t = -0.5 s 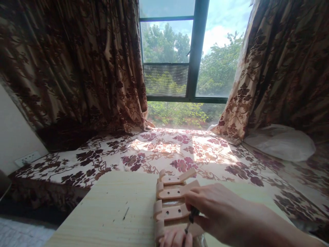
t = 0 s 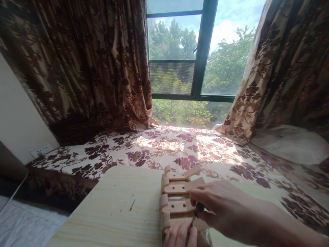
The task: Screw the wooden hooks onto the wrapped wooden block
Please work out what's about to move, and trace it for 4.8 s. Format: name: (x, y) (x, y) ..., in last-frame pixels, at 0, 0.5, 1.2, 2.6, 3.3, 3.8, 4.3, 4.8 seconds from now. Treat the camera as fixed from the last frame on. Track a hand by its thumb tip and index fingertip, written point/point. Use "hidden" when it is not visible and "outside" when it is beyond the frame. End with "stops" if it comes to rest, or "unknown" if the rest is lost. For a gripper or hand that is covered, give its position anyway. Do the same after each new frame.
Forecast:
right hand: (203, 209)/(202, 212) (200, 205)/(196, 205) (202, 207)/(203, 212) (198, 200)/(199, 201) (197, 201)/(198, 197) (197, 198)/(201, 203) (201, 206)/(204, 212) (199, 203)/(204, 209)

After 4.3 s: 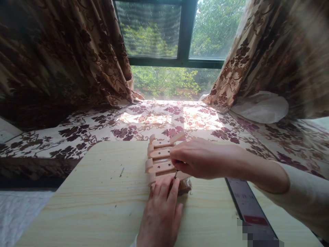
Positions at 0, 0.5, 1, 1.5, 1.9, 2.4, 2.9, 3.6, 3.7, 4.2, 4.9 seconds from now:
right hand: (180, 164)/(182, 168) (178, 162)/(182, 166) (179, 163)/(181, 167) (178, 163)/(181, 167) (175, 161)/(179, 163) (173, 158)/(178, 160) (174, 161)/(180, 163) (175, 159)/(178, 160) (175, 160)/(179, 161) (180, 162)/(178, 161) (179, 161)/(182, 164)

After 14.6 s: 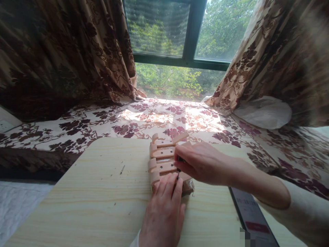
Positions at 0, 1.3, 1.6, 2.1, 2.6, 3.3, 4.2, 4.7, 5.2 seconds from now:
left hand: (177, 203)/(183, 180) (176, 204)/(183, 180) (176, 204)/(183, 180) (171, 189)/(178, 180) unknown
right hand: (179, 162)/(182, 163) (179, 158)/(183, 158) (179, 163)/(182, 165) (179, 164)/(180, 169) (179, 154)/(178, 157) (176, 157)/(177, 159) (180, 165)/(183, 167) (178, 162)/(183, 165) (180, 161)/(186, 165)

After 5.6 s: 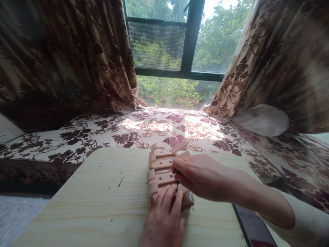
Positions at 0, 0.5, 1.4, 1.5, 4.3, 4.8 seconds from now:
right hand: (179, 174)/(183, 177) (178, 170)/(183, 174) (176, 166)/(177, 164) (180, 172)/(181, 170) (179, 174)/(180, 175) (178, 171)/(180, 175)

